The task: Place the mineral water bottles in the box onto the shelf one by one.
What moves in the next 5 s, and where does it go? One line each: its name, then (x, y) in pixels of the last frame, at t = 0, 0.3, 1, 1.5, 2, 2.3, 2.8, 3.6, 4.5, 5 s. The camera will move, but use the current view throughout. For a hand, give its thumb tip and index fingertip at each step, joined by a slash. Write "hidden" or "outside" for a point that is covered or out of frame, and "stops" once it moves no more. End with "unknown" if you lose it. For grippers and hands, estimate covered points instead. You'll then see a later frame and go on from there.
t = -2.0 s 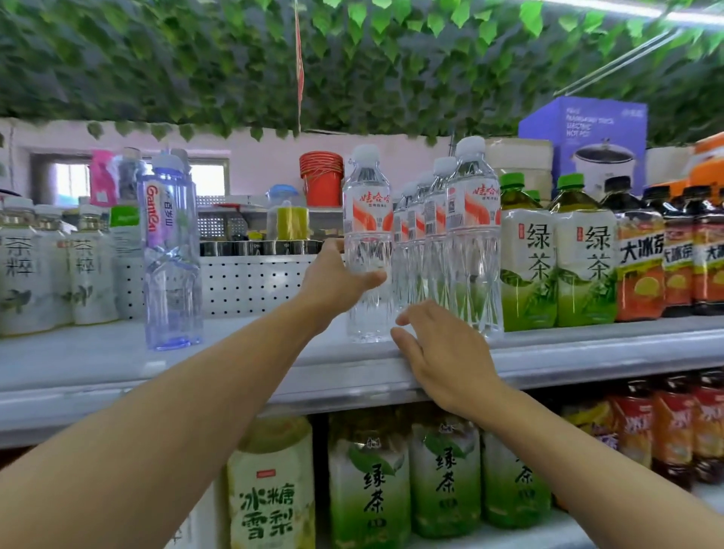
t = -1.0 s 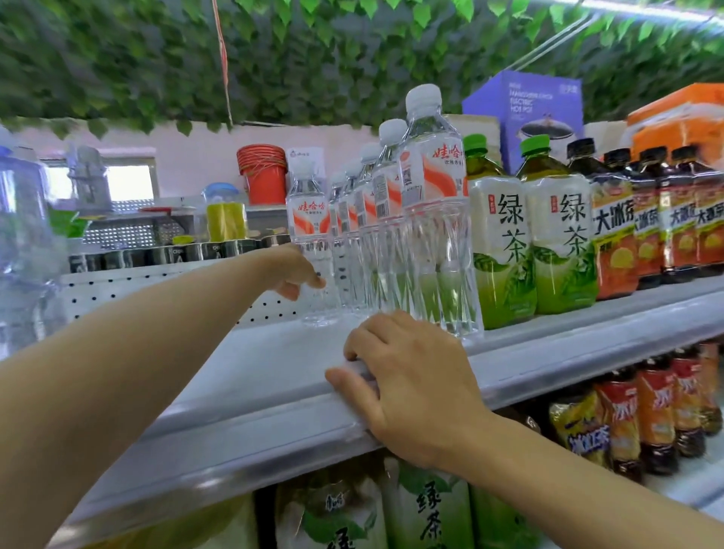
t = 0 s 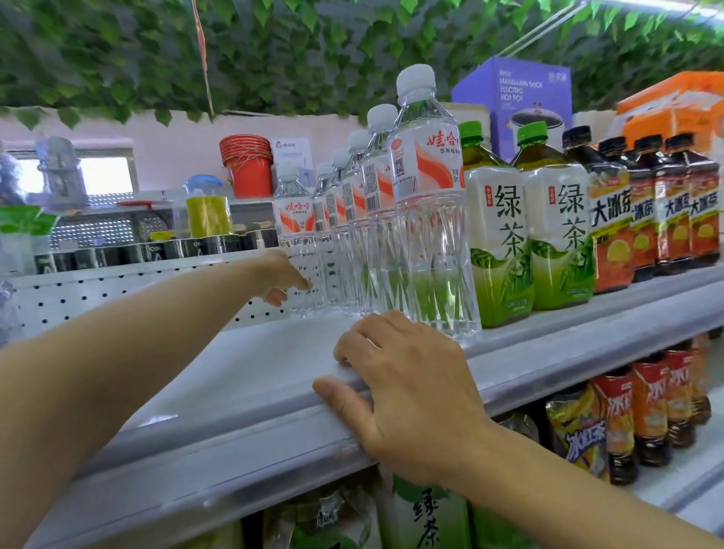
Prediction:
left hand: (312, 287)/(289, 270) (305, 290)/(288, 271) (296, 297)/(273, 282) (236, 313)/(218, 304) outside unknown
right hand: (314, 369)/(342, 369) (312, 370)/(340, 368) (316, 370)/(342, 364) (303, 385)/(328, 353) outside unknown

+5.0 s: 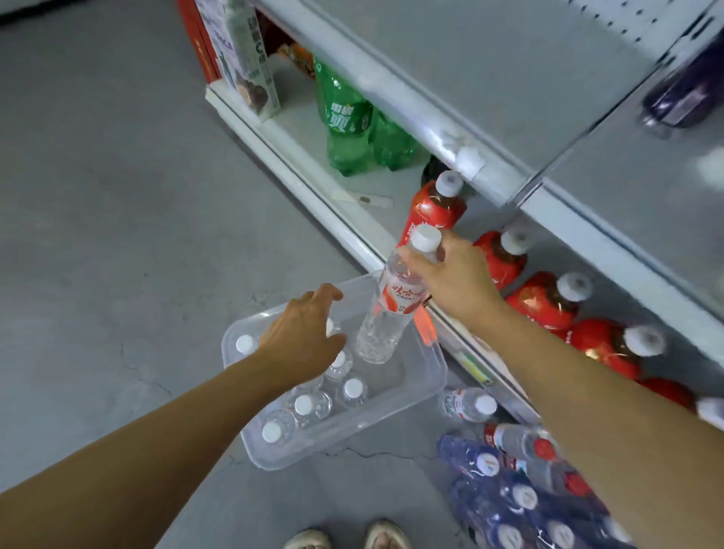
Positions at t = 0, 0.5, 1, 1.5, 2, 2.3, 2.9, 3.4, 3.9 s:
left hand: (346, 328)/(342, 289) (541, 187)/outside unknown

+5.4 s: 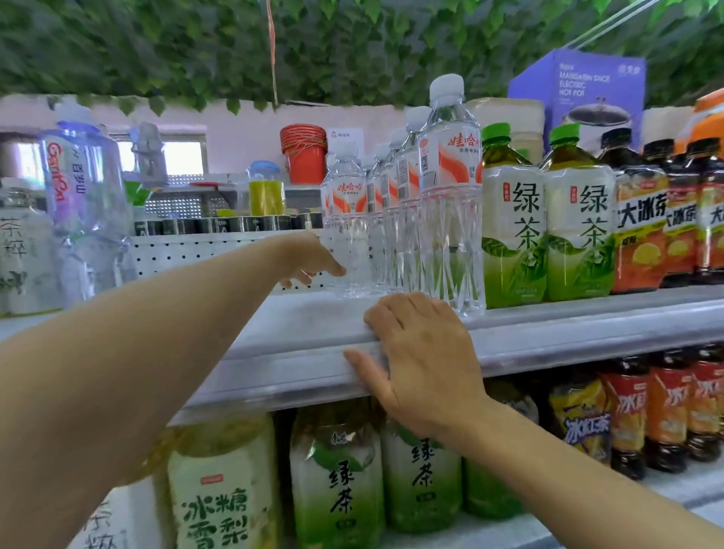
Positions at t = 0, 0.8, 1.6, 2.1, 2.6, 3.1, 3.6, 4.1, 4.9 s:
left hand: (346, 274)/(321, 262) outside unknown
right hand: (349, 341)/(374, 336) outside/(41, 475) unknown

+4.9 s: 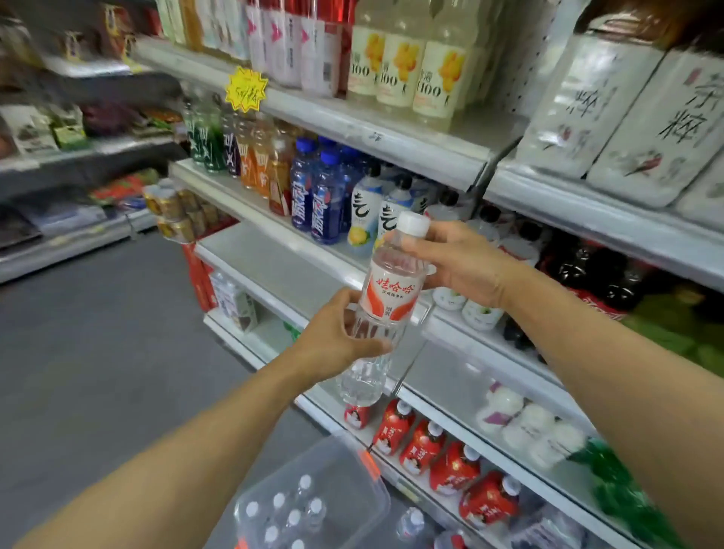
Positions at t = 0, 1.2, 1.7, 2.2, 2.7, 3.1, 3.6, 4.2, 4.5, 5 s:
clear water bottle with red label: (384, 310) hidden hidden hidden outside outside outside outside outside outside

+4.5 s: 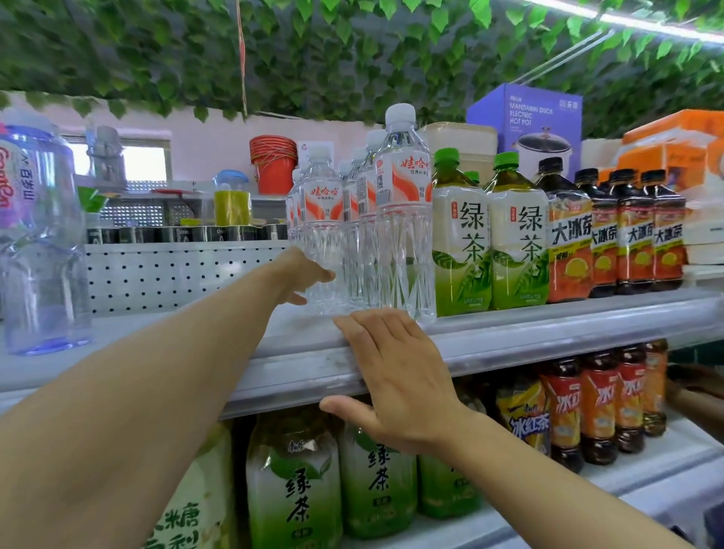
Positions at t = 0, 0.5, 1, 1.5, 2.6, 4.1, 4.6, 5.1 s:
left hand: (333, 277)/(319, 265) (281, 280)/(259, 257) outside unknown
right hand: (315, 390)/(341, 325) (307, 398)/(330, 326) outside unknown

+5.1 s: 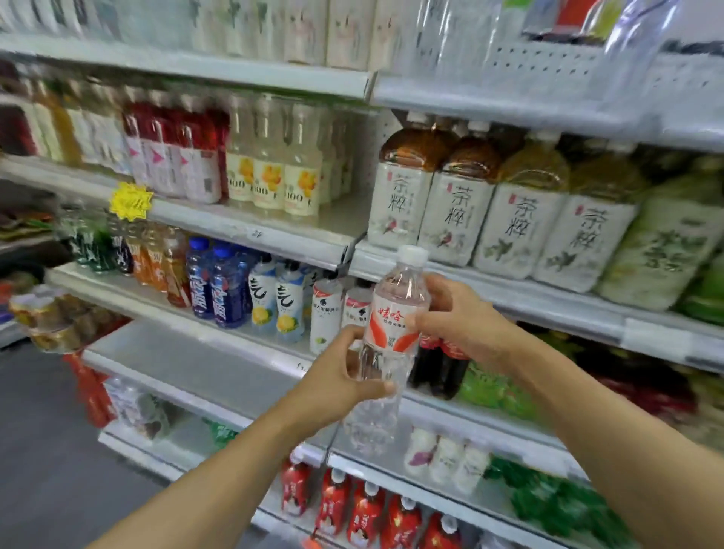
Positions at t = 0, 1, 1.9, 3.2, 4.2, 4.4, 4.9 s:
clear water bottle with red label: (387, 349) outside outside outside outside outside hidden
left hand: (396, 384)/(384, 338) outside outside outside outside/(707, 73) (565, 186)/(540, 160) (258, 443)/(246, 424)
right hand: (403, 331)/(393, 289) outside outside outside (715, 225)/(709, 160) (567, 278)/(556, 217) (301, 477)/(301, 430)

